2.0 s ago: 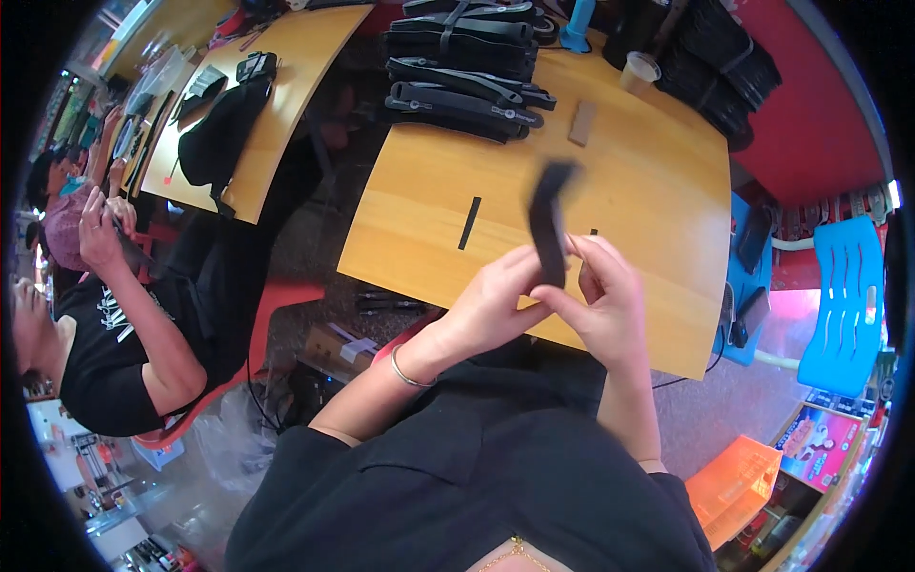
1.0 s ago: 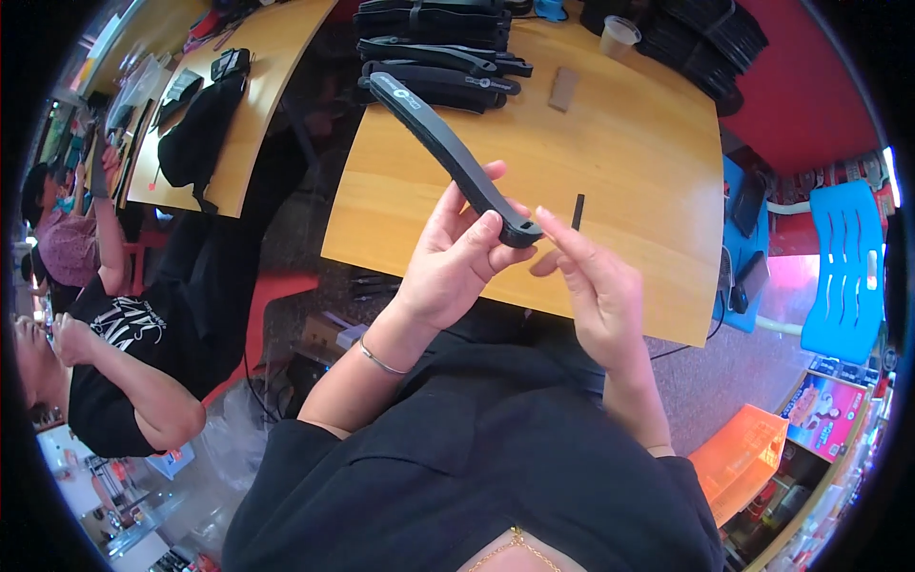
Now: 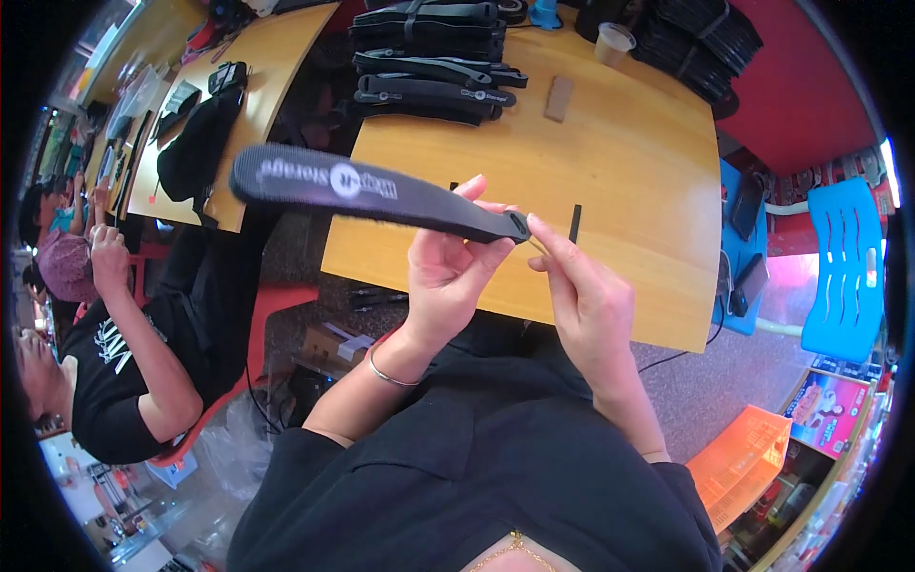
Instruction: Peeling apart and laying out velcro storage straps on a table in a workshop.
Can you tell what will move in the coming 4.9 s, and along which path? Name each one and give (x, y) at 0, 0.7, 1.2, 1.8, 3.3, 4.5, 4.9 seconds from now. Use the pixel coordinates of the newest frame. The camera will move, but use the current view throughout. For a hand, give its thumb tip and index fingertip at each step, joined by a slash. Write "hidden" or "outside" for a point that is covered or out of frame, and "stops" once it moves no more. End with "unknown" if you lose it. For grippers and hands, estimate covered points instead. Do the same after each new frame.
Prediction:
stack of grey velcro straps: (393, 197) (399, 188) (489, 334) (399, 158) (435, 175) (422, 174) (411, 138)
thin wooden pick: (539, 247) (529, 245) (508, 244) hidden hidden hidden hidden
left hand: (512, 247)/(483, 177) (515, 246)/(497, 206) (502, 248)/(490, 228) (493, 229)/(453, 186) (480, 252)/(491, 227) (403, 227)/(446, 245) (392, 199)/(434, 198)
right hand: (549, 261)/(540, 216) (527, 252)/(526, 203) (517, 246)/(513, 213) (510, 246)/(511, 215) (579, 253)/(594, 194) (649, 171)/(639, 160) (570, 115)/(571, 98)

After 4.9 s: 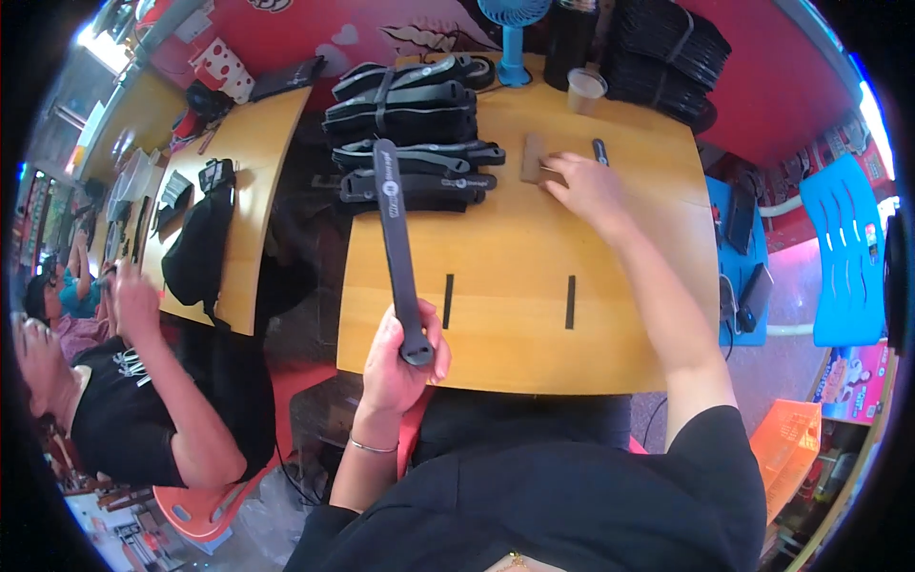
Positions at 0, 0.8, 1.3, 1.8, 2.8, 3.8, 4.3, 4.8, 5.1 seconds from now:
stack of grey velcro straps: (399, 250) (383, 270) (361, 318) (361, 317) (467, 454) (361, 331) (379, 292) (375, 303) (394, 283)
small brown block: (532, 159) (508, 137) stops
thin wooden pick: hidden hidden (509, 346) (505, 350) (499, 347) hidden hidden hidden (520, 368)
left hand: (392, 315)/(431, 305) (458, 323)/(453, 281) (473, 348)/(451, 306) (473, 351)/(450, 310) (497, 357)/(469, 344) (485, 356)/(441, 286) (486, 362)/(474, 301) (477, 381)/(478, 314) (483, 354)/(463, 284)
right hand: (552, 180)/(551, 160) (582, 251)/(569, 223) (517, 352)/(509, 310) (513, 354)/(505, 317) (513, 347)/(503, 315) (495, 352)/(486, 339) (501, 348)/(492, 338) (511, 356)/(499, 349) (523, 366)/(518, 333)

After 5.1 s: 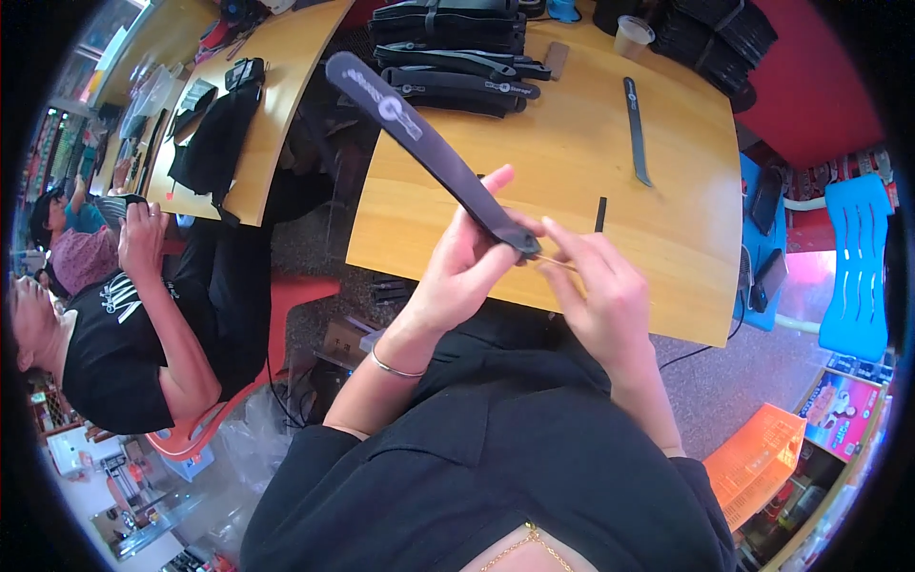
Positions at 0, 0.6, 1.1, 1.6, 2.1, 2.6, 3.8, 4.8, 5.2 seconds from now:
stack of grey velcro straps: (433, 152) (467, 128) (546, 170) (581, 197) (456, 214) (427, 165) (457, 163) (490, 153) (454, 151)
grey velcro strap: hidden hidden hidden (594, 185) (719, 57) (599, 110) (631, 114) (637, 115) (642, 113)
left hand: (517, 241)/(504, 168) (522, 248)/(519, 173) (517, 272)/(547, 249) (530, 275)/(540, 282) (415, 261)/(449, 278) (413, 225)/(457, 229) (440, 217)/(479, 223) (476, 210)/(509, 214) (515, 216)/(523, 184)
right hand: (556, 262)/(559, 219) (536, 256)/(539, 232) (560, 267)/(564, 226) (598, 234)/(592, 227) (761, 77)/(758, 67) (625, 164)/(624, 145) (638, 139)/(642, 120) (648, 136)/(647, 126) (632, 197)/(618, 163)

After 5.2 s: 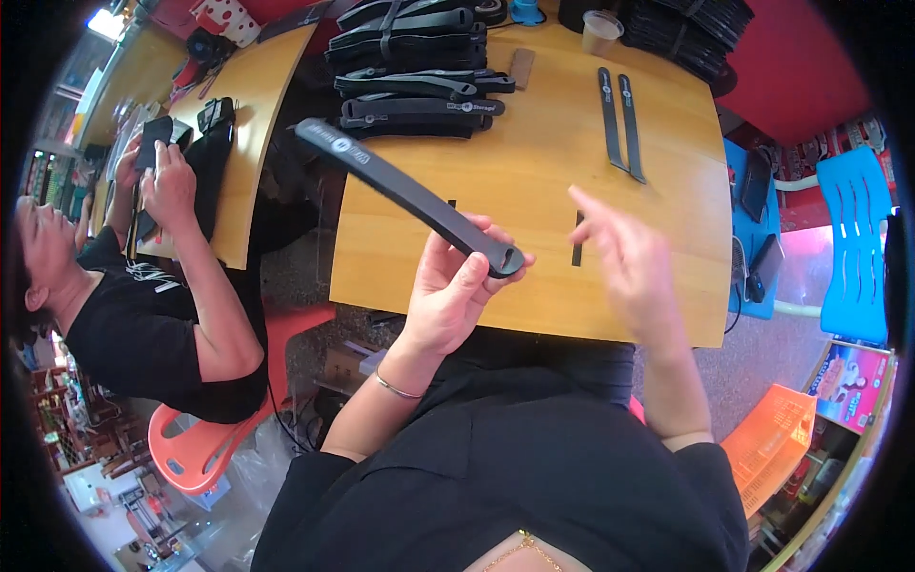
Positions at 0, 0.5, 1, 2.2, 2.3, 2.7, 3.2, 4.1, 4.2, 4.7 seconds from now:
stack of grey velcro straps: (410, 193) (363, 250) (361, 264) (451, 383) (455, 386) (488, 378) (490, 351) (320, 227) (338, 244) (350, 220)
thin wooden pick: hidden (516, 287) (513, 283) (506, 273) (505, 272) (498, 268) hidden hidden hidden (449, 254)
left hand: (478, 254)/(485, 217) (493, 280)/(471, 239) (498, 283)/(470, 246) (506, 281)/(477, 259) (508, 282)/(477, 262) (504, 276)/(475, 262) (490, 262)/(468, 246) (436, 244)/(401, 191) (447, 250)/(410, 191) (456, 271)/(452, 225)
right hand: (602, 217)/(585, 182) (522, 295)/(519, 248) (533, 293)/(519, 260) (517, 274)/(504, 233) (515, 274)/(501, 235) (506, 270)/(490, 229) (497, 252)/(480, 214) (443, 246)/(428, 217) (457, 249)/(443, 225) (491, 253)/(465, 240)

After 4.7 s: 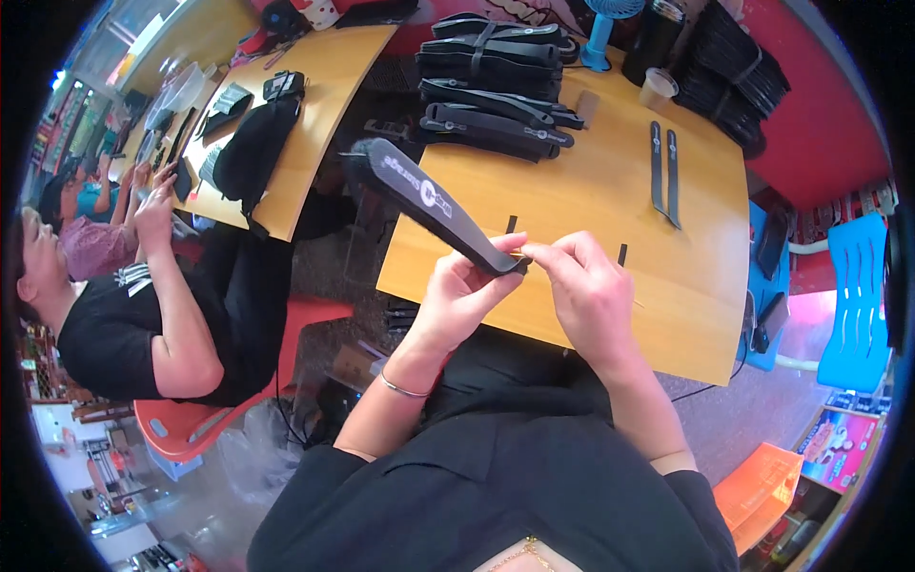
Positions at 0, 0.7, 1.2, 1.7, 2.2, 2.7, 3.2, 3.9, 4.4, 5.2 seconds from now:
stack of grey velcro straps: (433, 207) (538, 194) (529, 197) (531, 290) (436, 203) (413, 183) (418, 195) (413, 212) (425, 257) (419, 257)
grey velcro strap: hidden (549, 189) (535, 201) (693, 219) (643, 126) (625, 154) stops
thin wooden pick: (520, 256) hidden hidden hidden hidden hidden (529, 239) (534, 237) (528, 232) (520, 223)
left hand: (522, 273)/(523, 233) (505, 292)/(529, 272) (515, 269)/(532, 280) (475, 334)/(470, 351) (426, 264)/(465, 265) (471, 218)/(477, 183) (497, 224)/(490, 189) (508, 227)/(494, 191) (519, 230)/(501, 204) (513, 227)/(493, 199)
right hand: (556, 262)/(540, 246) (589, 247)/(569, 229) (576, 313)/(595, 245) (772, 169)/(762, 161) (660, 140)/(660, 129) (643, 195)/(640, 153) (545, 257)/(536, 202) (548, 253)/(536, 201) (551, 245)/(535, 208) (535, 236)/(543, 189)

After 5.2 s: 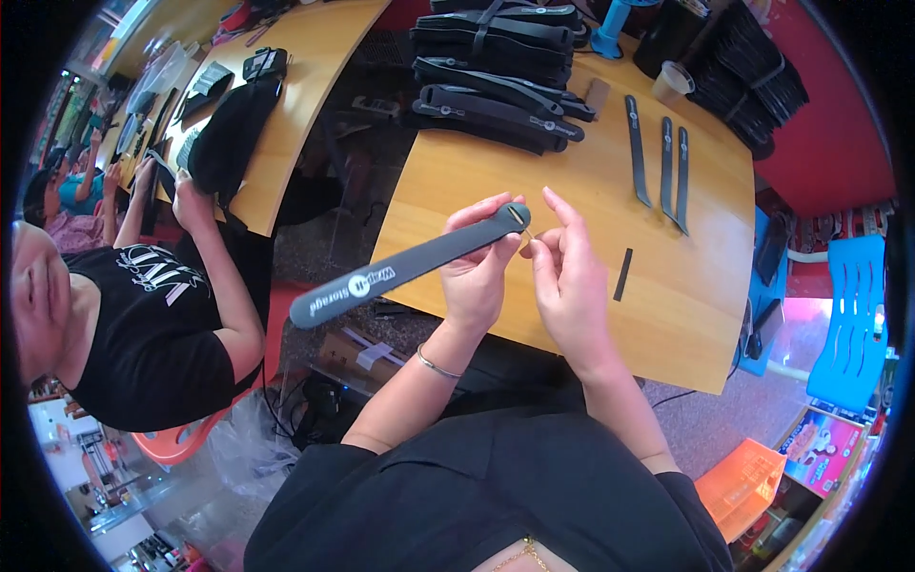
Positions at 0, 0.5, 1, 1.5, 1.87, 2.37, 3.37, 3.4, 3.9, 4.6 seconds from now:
stack of grey velcro straps: (410, 265) (415, 208) (435, 189) (480, 168) (536, 144) (548, 178) (548, 306) (540, 313) (527, 331) (739, 134)
grey velcro strap: hidden hidden hidden hidden hidden (563, 178) (770, 227) (782, 220) (740, 179) (729, 192)
thin wooden pick: (525, 229) (518, 226) (526, 241) (529, 231) (539, 237) (534, 257) hidden hidden hidden hidden
left hand: (517, 233)/(495, 200) (515, 233)/(512, 200) (536, 246)/(530, 209) (530, 233)/(534, 194) (535, 242)/(549, 202) (533, 259)/(552, 229) (462, 361)/(478, 374) (454, 359)/(470, 371) (494, 286)/(519, 277) (712, 168)/(724, 193)
right hand: (541, 243)/(552, 192) (550, 237)/(542, 217) (549, 249)/(551, 237) (553, 245)/(553, 235) (566, 243)/(563, 232) (569, 269)/(560, 251) (829, 189)/(828, 180) (837, 190)/(836, 181) (739, 222)/(740, 217) (726, 267)/(728, 252)

